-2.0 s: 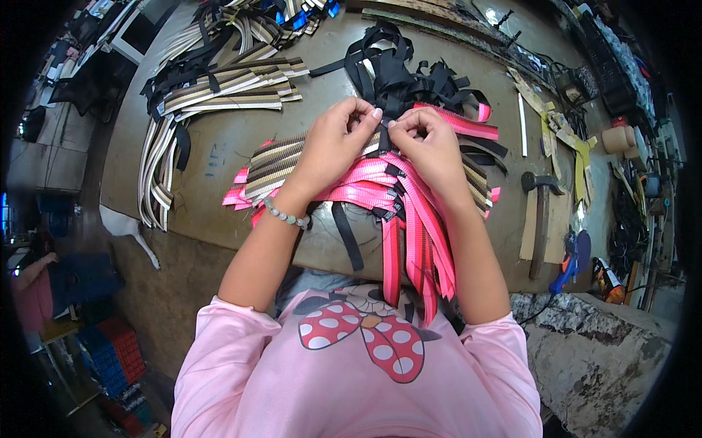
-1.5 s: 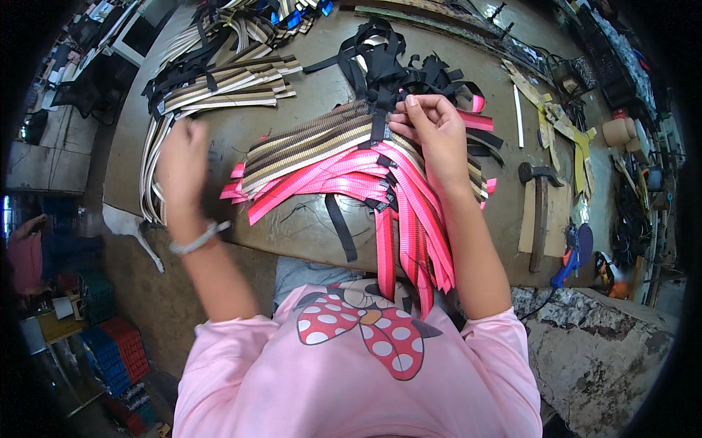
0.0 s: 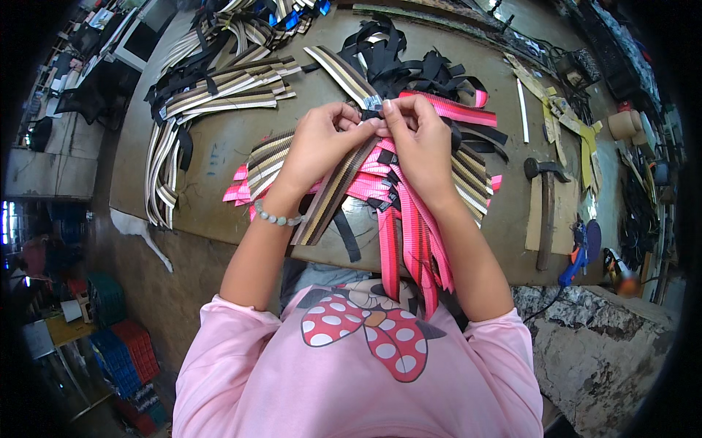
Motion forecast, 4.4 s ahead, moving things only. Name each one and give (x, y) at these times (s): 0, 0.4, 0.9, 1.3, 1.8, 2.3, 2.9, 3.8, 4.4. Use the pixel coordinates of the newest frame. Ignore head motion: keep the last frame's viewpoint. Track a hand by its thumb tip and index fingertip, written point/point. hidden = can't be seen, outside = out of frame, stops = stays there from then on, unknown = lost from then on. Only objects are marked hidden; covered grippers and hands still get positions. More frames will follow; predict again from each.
left hand: (371, 126)/(358, 127) (349, 126)/(346, 131) (346, 126)/(343, 129) (344, 124)/(341, 128) (370, 127)/(364, 117) (366, 124)/(361, 119) (372, 128)/(360, 125) (292, 91)/(295, 92) (360, 126)/(347, 117)
right hand: (385, 106)/(387, 109) (375, 114)/(380, 115) (364, 118)/(369, 114) (389, 99)/(393, 100) (397, 110)/(400, 107) (389, 114)/(394, 112) (391, 116)/(396, 110) (394, 108)/(399, 108) (384, 103)/(388, 104)

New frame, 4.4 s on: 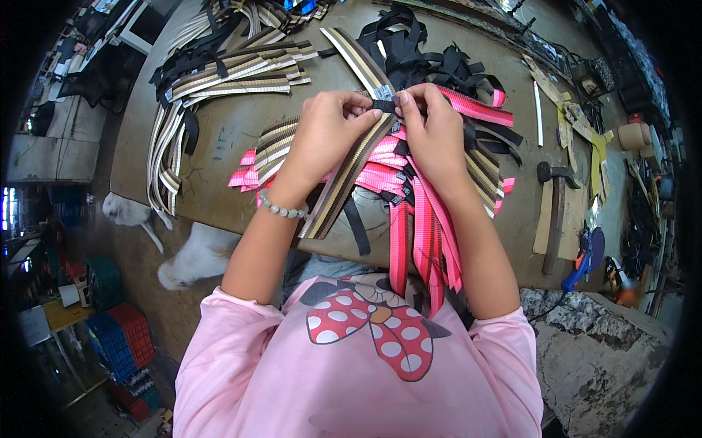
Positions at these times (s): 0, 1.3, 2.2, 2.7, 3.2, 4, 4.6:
brown striped V-shaped strap with black tab: (384, 106) (383, 108) (391, 105) (391, 51) (401, 128) (407, 130) (270, 36)
small thread snips: (397, 101) (400, 93) hidden hidden hidden (436, 93) (486, 89)
left hand: (376, 117)/(363, 106) (340, 96)/(337, 101) (366, 125)/(355, 121) (373, 96)/(371, 87) (380, 144)/(375, 134) (153, 168)/(134, 144) (238, 28)/(254, 20)
right hand: (402, 95)/(406, 96) (408, 87)/(406, 91) (453, 83)/(445, 81) (573, 104)/(566, 95) (420, 116)/(420, 118) (448, 94)/(438, 93) (496, 94)/(486, 87)

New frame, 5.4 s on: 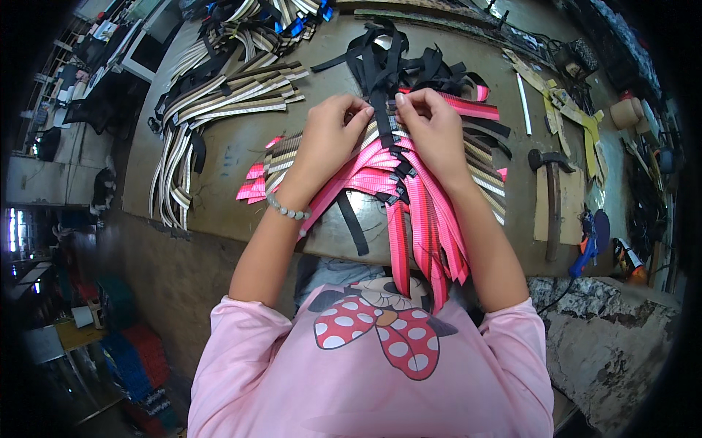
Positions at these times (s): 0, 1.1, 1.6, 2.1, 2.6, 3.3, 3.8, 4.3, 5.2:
brown striped V-shaped strap with black tab: (385, 127) (387, 128) (383, 127) (386, 127) (380, 121) (373, 125) (376, 123) (376, 117) (372, 114)
small thread snips: (395, 102) (401, 100) (392, 117) (430, 89) (399, 106) (414, 100) (424, 96) (414, 104) (409, 100)
left hand: (369, 111)/(361, 110) (377, 148)/(366, 125) (370, 137)/(362, 137) (379, 143)/(371, 121) (360, 125)/(357, 129) (357, 131)/(353, 134) (291, 132)/(285, 135) (384, 130)/(382, 120) (385, 129)/(385, 119)
right hand: (397, 99)/(399, 105) (403, 97)/(400, 101) (391, 125)/(398, 126) (443, 87)/(432, 89) (409, 104)/(404, 106) (380, 123)/(385, 122) (430, 91)/(424, 98) (420, 97)/(416, 104) (417, 95)/(412, 100)

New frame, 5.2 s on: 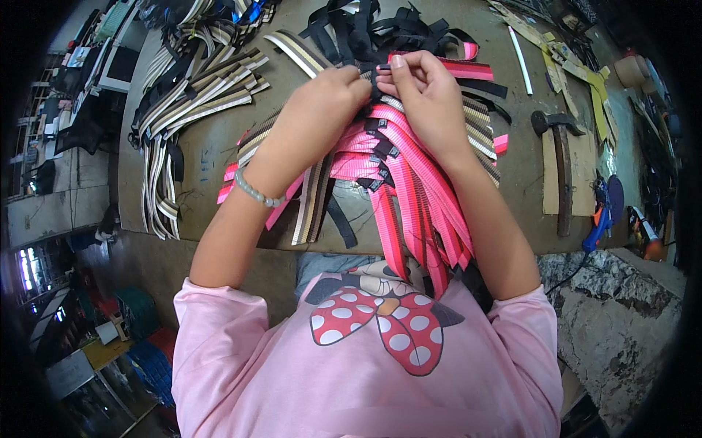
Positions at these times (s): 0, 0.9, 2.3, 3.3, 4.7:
brown striped V-shaped strap with black tab: (344, 90) (348, 90) (350, 123) (349, 122) (156, 143)
small thread snips: (384, 68) (387, 66) hidden hidden (433, 60)
left hand: (361, 104)/(360, 93) (355, 106)/(360, 93) (358, 153)/(360, 141) (341, 163)/(338, 160) (159, 152)/(150, 141)
right hand: (392, 61)/(388, 67) (395, 54)/(389, 62) (375, 121)/(380, 117) (384, 110)/(389, 107) (444, 51)/(435, 54)

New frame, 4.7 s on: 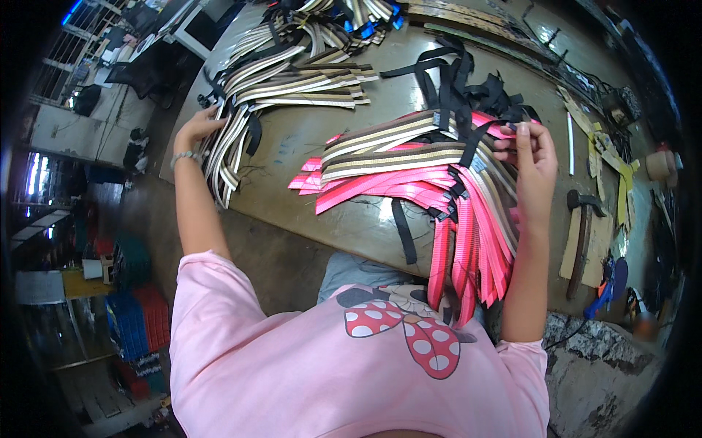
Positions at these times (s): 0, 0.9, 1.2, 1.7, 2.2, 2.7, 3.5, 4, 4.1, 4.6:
brown striped V-shaped strap with black tab: (223, 112) (242, 104) stops
brown striped V-shaped strap with black tab: (469, 157) (464, 162) (425, 171) (429, 174) (426, 175) (424, 173) (422, 170) (428, 174) stops
small thread snips: (510, 129) (491, 131) (445, 149) (442, 153) (436, 154) (449, 143) (452, 138) (454, 135) (453, 136) (430, 154)
left hand: (224, 120)/(217, 107) (453, 174)/(440, 143) (417, 180)/(405, 156) (427, 155)/(417, 148) (418, 161)/(412, 158) (288, 130)/(300, 132) (406, 161)/(398, 161) (325, 133)/(320, 124) (388, 162)/(384, 150) (414, 162)/(409, 155)
right hand: (521, 125)/(512, 124) (496, 127)/(488, 135) (450, 148)/(451, 152) (448, 151)/(453, 158) (441, 154)/(447, 154) (453, 142)/(454, 145) (426, 162)/(433, 159) (463, 132)/(456, 140) (459, 135)/(454, 145) (437, 155)/(442, 157)

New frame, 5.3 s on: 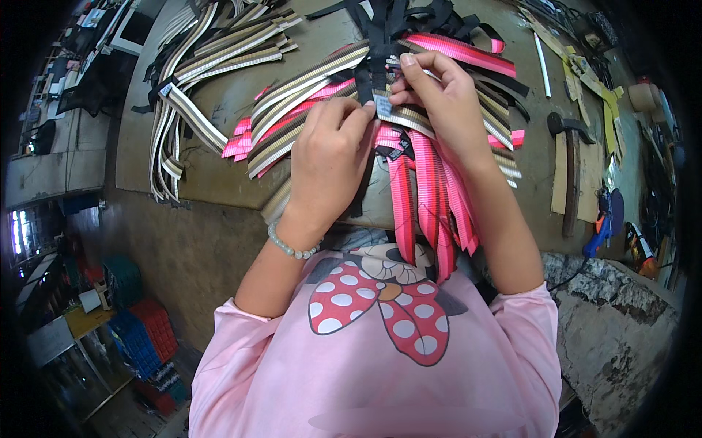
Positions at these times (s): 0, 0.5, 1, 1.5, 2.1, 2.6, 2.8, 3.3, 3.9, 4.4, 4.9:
brown striped V-shaped strap with black tab: (374, 102) (363, 89) (365, 88) (365, 88) (364, 89) (359, 89) (364, 89) (351, 57) (373, 89) (356, 84) (352, 85)
small thread snips: (395, 61) hidden hidden hidden hidden hidden (402, 51) (487, 25) hidden hidden hidden
left hand: (369, 129)/(366, 110) (354, 110)/(348, 98) (357, 105)/(353, 99) (358, 102)/(352, 94) (350, 104)/(345, 97) (339, 117)/(330, 109) (349, 134)/(333, 121) (329, 71)/(334, 69) (353, 91)/(348, 94) (338, 85)/(335, 90) (341, 86)/(336, 89)
right hand: (401, 60)/(396, 66) (377, 93)/(383, 93) (382, 86)/(389, 84) (378, 95)/(386, 94) (371, 94)/(381, 93) (367, 87)/(376, 85) (404, 53)/(399, 58) (509, 38)/(494, 25) (386, 73)/(393, 79) (363, 78)/(373, 81) (362, 81)/(370, 80)

